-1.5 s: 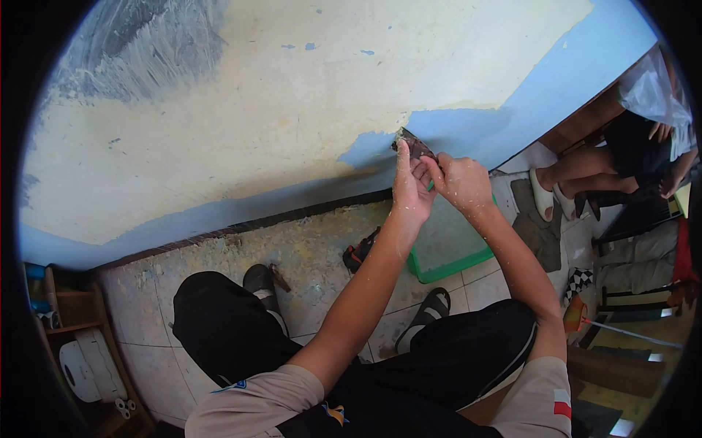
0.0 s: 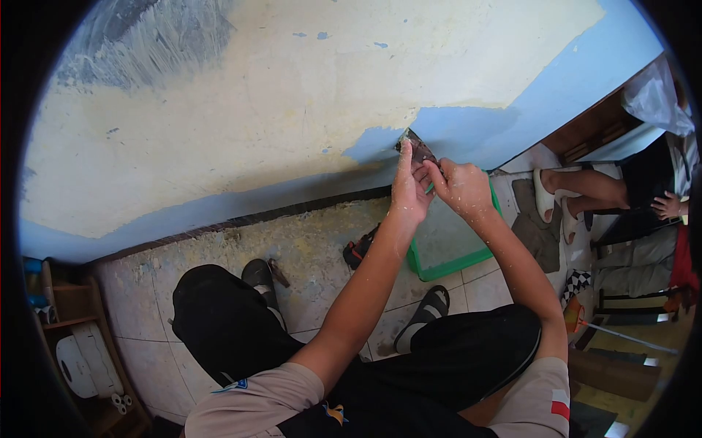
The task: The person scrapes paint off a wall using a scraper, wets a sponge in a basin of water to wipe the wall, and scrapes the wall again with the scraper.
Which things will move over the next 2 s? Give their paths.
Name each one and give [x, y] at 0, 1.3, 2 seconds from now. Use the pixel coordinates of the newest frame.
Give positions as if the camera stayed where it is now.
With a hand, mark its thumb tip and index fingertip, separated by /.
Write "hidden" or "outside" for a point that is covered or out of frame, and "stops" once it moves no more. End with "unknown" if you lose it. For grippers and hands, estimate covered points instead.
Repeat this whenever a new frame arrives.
metal paint scraper: [421, 151] [424, 150] [390, 150]
left hand: [404, 142]/[423, 158] [403, 141]/[426, 158] [365, 148]/[398, 162]
right hand: [429, 166]/[447, 179] [434, 163]/[451, 170] [401, 163]/[419, 171]

